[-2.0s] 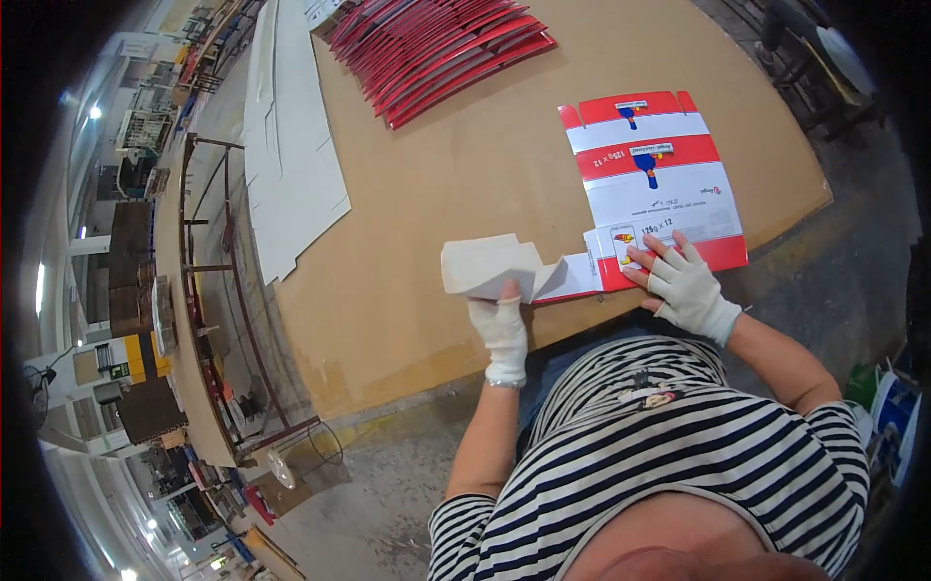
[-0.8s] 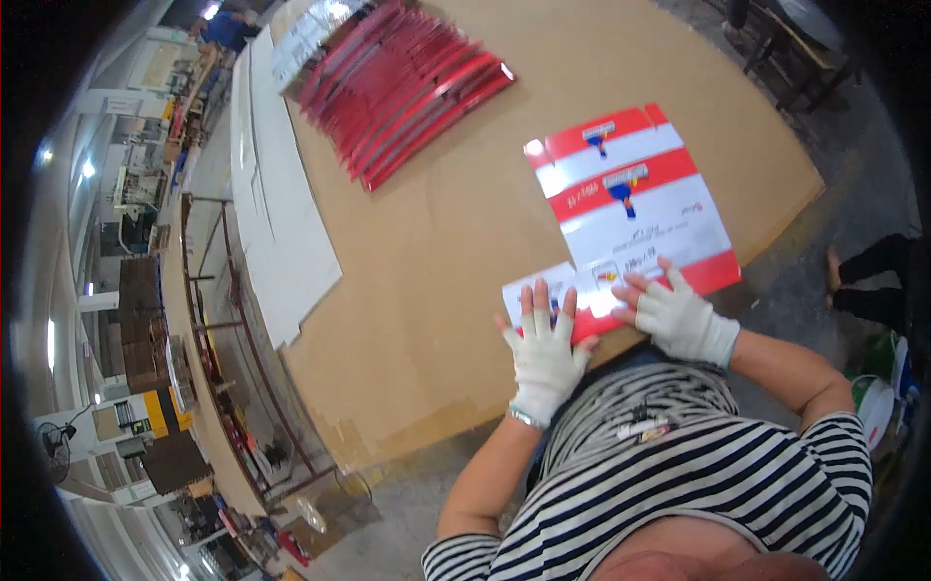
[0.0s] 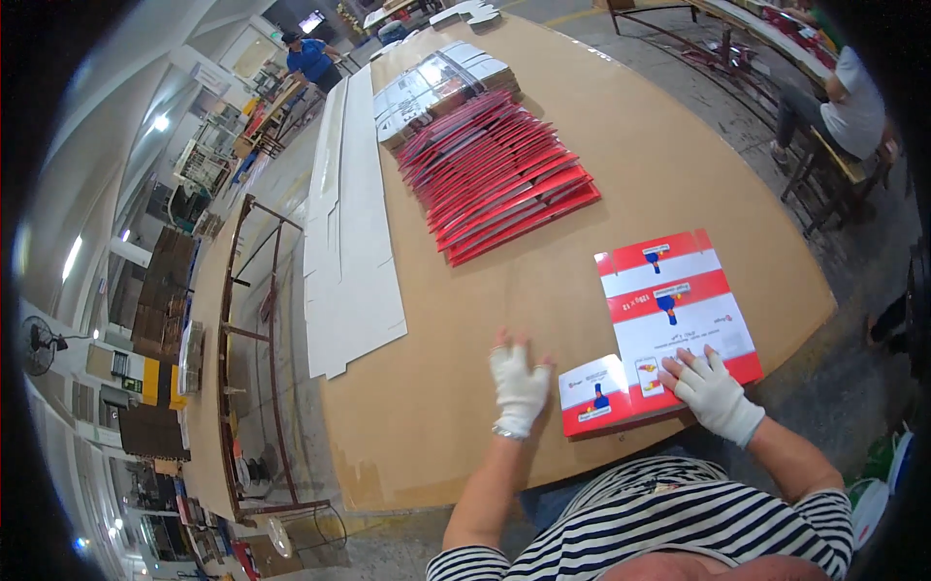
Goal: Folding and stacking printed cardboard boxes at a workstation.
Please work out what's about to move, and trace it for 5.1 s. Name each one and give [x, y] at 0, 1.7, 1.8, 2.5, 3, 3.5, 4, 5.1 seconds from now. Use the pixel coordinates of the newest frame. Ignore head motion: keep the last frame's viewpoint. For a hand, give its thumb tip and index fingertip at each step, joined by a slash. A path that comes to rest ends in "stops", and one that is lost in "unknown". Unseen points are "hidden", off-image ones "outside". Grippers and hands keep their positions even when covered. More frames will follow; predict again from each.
red and white printed cardboard box: [666, 334] [515, 227] [506, 230] [536, 216] stops
red and white printed cardboard box: hidden [353, 304] [344, 313] [358, 302] [518, 375] [644, 350] [665, 367] [706, 350]
left hand: [547, 358]/[522, 331] [334, 343]/[316, 354] [334, 348]/[322, 362] [320, 366]/[306, 366] [603, 456]/[577, 417] [588, 435]/[592, 405] [602, 437]/[615, 413] [699, 425]/[709, 372]
right hand: [681, 398]/[663, 375] [517, 213]/[510, 170] [511, 215]/[504, 172] [617, 341]/[609, 310] [596, 411]/[583, 398] [732, 380]/[726, 371] [761, 388]/[755, 368] [705, 416]/[703, 403]

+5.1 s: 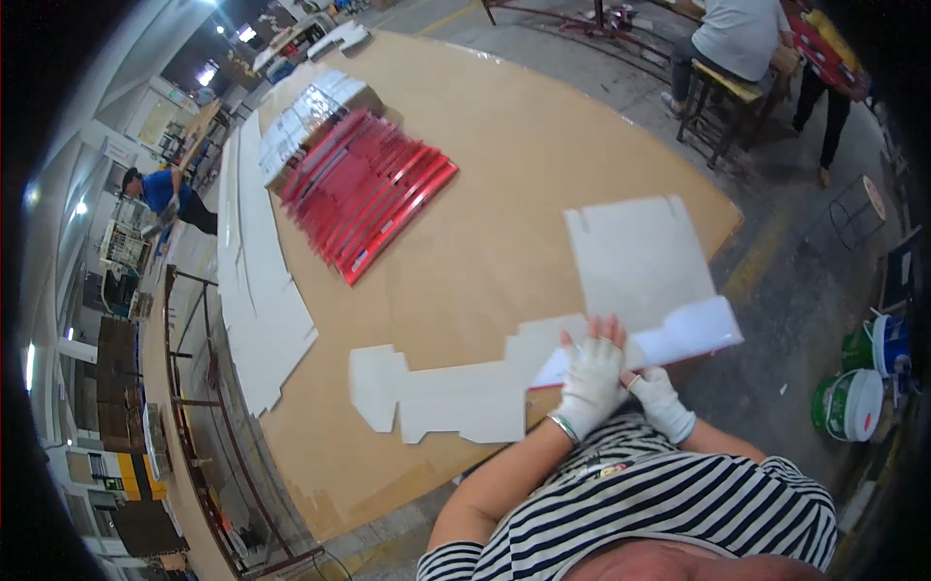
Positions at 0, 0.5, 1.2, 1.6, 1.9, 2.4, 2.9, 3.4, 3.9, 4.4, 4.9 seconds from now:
red and white printed cardboard box: [611, 305] [527, 322] [563, 287] [544, 302] [552, 303] [545, 309] [554, 302] [558, 305] [560, 292] [554, 293] [498, 290]
left hand: [626, 380]/[617, 325] [614, 418]/[591, 369] [483, 397]/[481, 382] [513, 458]/[476, 397] [466, 458]/[446, 425] [455, 426]/[392, 409] [487, 391]/[463, 364] [529, 397]/[509, 356] [532, 392]/[507, 353] [476, 297]/[434, 282] [366, 227]/[402, 235]
right hand: [629, 370]/[626, 357] [623, 335]/[600, 314] [643, 313]/[623, 285] [581, 389]/[554, 357] [576, 396]/[555, 362] [589, 387]/[566, 353] [586, 375]/[563, 349] [585, 377]/[563, 353] [580, 377]/[563, 351] [578, 379]/[561, 355] [546, 353]/[513, 337]

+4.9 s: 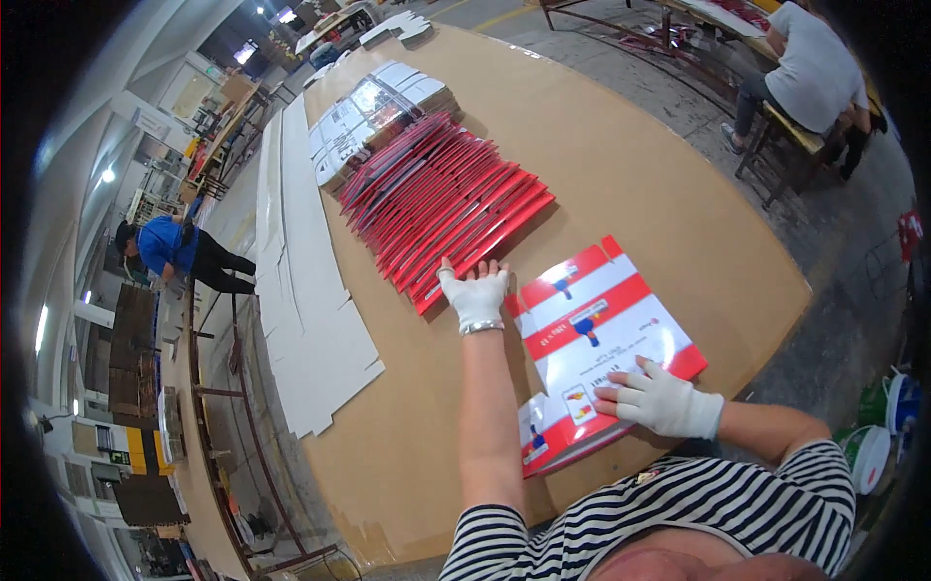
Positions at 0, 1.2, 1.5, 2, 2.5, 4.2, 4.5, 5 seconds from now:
red and white printed cardboard box: [596, 356] [476, 254] stops
red and white printed cardboard box: hidden [316, 371] [324, 363] [352, 347] [481, 446] [605, 416] [599, 402] [647, 388]
left hand: [439, 257]/[472, 264] [314, 393]/[303, 404] [303, 414]/[301, 426] [310, 435]/[288, 424] [572, 497]/[533, 464] [565, 479]/[559, 461] [599, 468]/[599, 452] [661, 464]/[650, 410]
right hand: [630, 417]/[601, 400] [533, 316]/[514, 275] [614, 375]/[597, 341] [577, 409]/[559, 377] [623, 447]/[609, 432] [703, 429]/[702, 407] [686, 400]/[710, 339] [681, 452]/[681, 433]

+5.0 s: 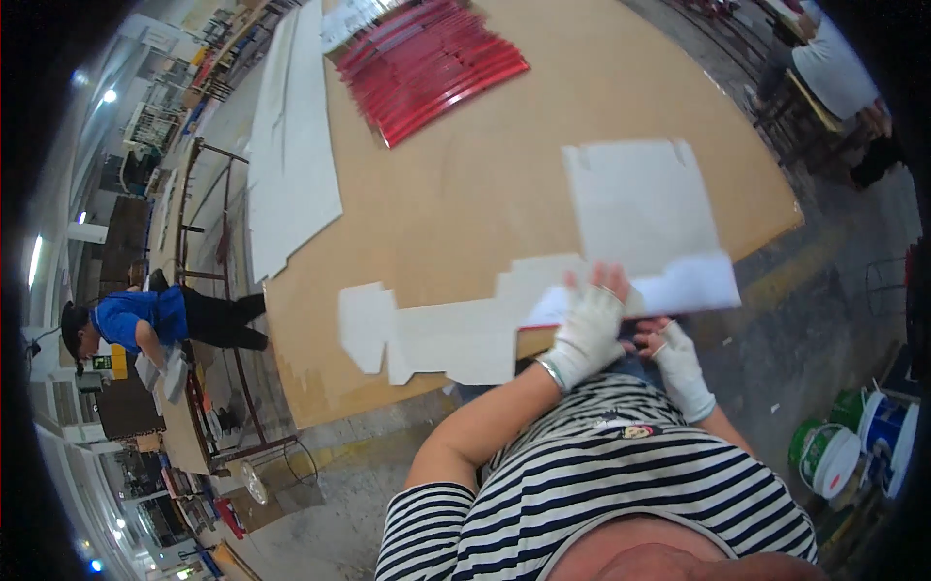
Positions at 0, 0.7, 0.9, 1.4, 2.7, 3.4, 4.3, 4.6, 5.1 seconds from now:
red and white printed cardboard box: [618, 261] [570, 234] [564, 240] [569, 232] [581, 229] [589, 228] [597, 220] [583, 234] [481, 109]
left hand: [625, 347]/[618, 278] [544, 364]/[535, 319] [490, 361]/[496, 340] [523, 318]/[500, 277] [539, 335]/[528, 284] [544, 324]/[520, 279] [536, 244]/[500, 210] [420, 115]/[439, 127] [405, 104]/[438, 111]
right hand: [648, 335]/[650, 320] [658, 260]/[639, 232] [662, 260]/[641, 233] [617, 306]/[591, 267] [596, 308]/[568, 287] [591, 321]/[572, 288] [595, 318]/[573, 274] [606, 328]/[574, 283] [498, 153]/[477, 124]

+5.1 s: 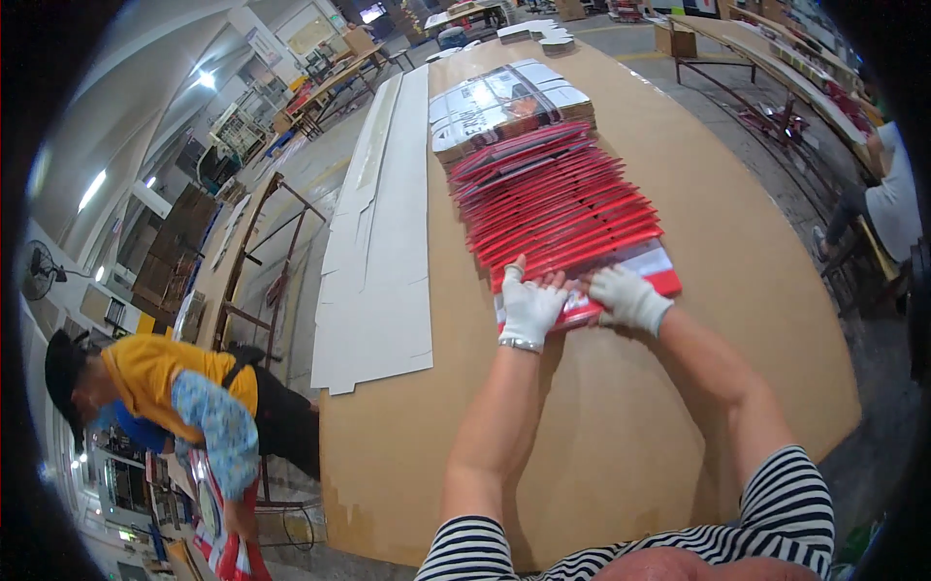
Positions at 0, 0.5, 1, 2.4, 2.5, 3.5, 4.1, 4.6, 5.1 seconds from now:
red and white printed cardboard box: [596, 286] [569, 270] [576, 277] stops
red and white printed cardboard box: hidden [382, 319] [377, 314] [479, 390] [479, 391] [485, 384] [657, 472] [657, 451] [695, 451]
left hand: [515, 256]/[543, 266] [344, 367]/[313, 378] [338, 382]/[311, 382] [486, 497]/[470, 478] [478, 497]/[463, 479] [476, 473]/[488, 466] [570, 529]/[588, 510] [648, 531]/[657, 505] [691, 533]/[708, 479]
right hand: [599, 332]/[584, 295] [571, 276]/[570, 226] [633, 399]/[628, 364] [550, 488]/[527, 437] [541, 489]/[516, 439] [504, 461]/[490, 446] [762, 502]/[756, 497] [755, 488]/[787, 447] [694, 523]/[692, 509]

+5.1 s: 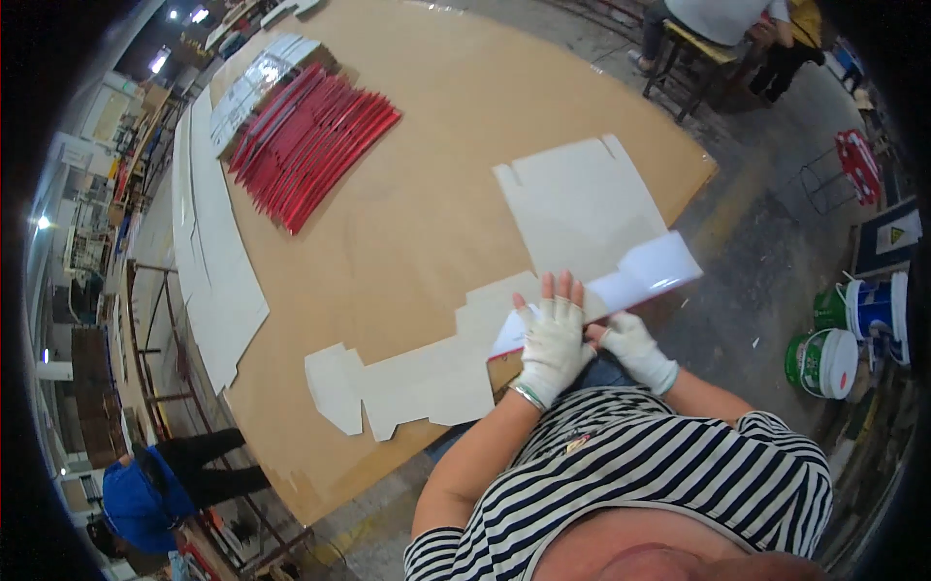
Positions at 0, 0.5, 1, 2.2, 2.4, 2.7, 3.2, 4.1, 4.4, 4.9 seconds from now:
red and white printed cardboard box: [560, 269] [496, 257] [496, 271] [494, 271] [491, 265] [492, 260] [495, 263] [471, 236] [386, 169] [372, 176]
left hand: [597, 344]/[574, 282] [598, 378]/[571, 319] [451, 397]/[449, 387] [417, 374]/[391, 366] [463, 378]/[447, 342] [486, 369]/[455, 331] [492, 371]/[461, 331] [304, 195]/[345, 197] [298, 179]/[342, 182] [236, 314]/[212, 328]
right hand: [589, 331]/[583, 321] [589, 286]/[569, 255] [594, 262]/[567, 241] [546, 333]/[514, 316] [539, 324]/[505, 319] [536, 338]/[506, 325] [542, 339]/[516, 326] [518, 308]/[487, 293] [403, 183]/[376, 183] [393, 151]/[370, 115]

